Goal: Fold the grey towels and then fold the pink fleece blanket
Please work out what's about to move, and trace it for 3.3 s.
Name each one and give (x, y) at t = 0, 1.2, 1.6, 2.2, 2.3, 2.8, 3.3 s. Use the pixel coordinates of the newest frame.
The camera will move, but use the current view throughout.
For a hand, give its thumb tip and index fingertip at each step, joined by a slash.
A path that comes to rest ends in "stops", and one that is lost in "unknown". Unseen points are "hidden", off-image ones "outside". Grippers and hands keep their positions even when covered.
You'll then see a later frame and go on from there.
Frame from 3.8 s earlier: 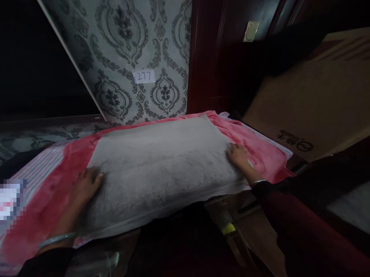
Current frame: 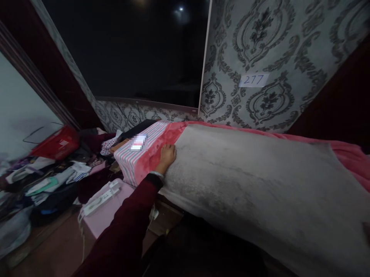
grey towel: (249, 181) (243, 174) (242, 171) (237, 171) (235, 170) (232, 169) (236, 169)
left hand: (174, 150)/(174, 147) (175, 149)/(176, 146) (173, 146)/(170, 143) (177, 144)/(175, 142) (187, 148)/(186, 145) (197, 155)/(197, 157) (194, 151)/(194, 154)

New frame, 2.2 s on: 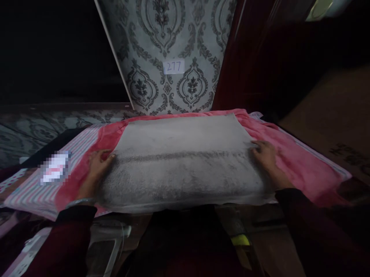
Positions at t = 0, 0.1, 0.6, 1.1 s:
left hand: (116, 154)/(113, 152) (130, 154)/(128, 151) (144, 158)/(145, 159) (138, 155)/(140, 157)
right hand: (251, 148)/(249, 143) (234, 150)/(232, 144) (224, 152)/(220, 152) (229, 150)/(224, 150)

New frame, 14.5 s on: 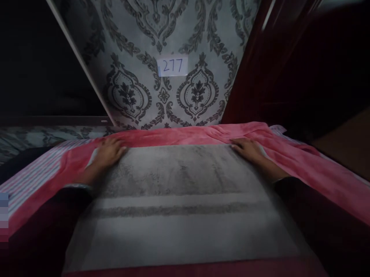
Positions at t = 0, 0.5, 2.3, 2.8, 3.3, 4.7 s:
grey towel: (182, 196) (184, 191) (192, 190) (171, 178) (181, 189) (198, 185)
left hand: (125, 148)/(126, 146) (148, 147)/(147, 149) (56, 218)/(55, 218) unknown

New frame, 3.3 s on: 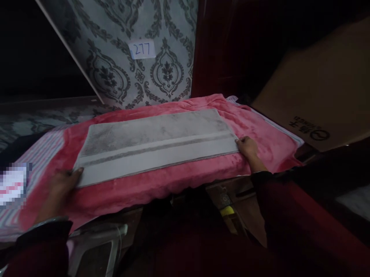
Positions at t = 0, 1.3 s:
grey towel: (161, 142) (173, 141)
left hand: (81, 167)/(81, 178) (94, 159)/(87, 154)
right hand: (236, 141)/(238, 142) (179, 149)/(177, 140)

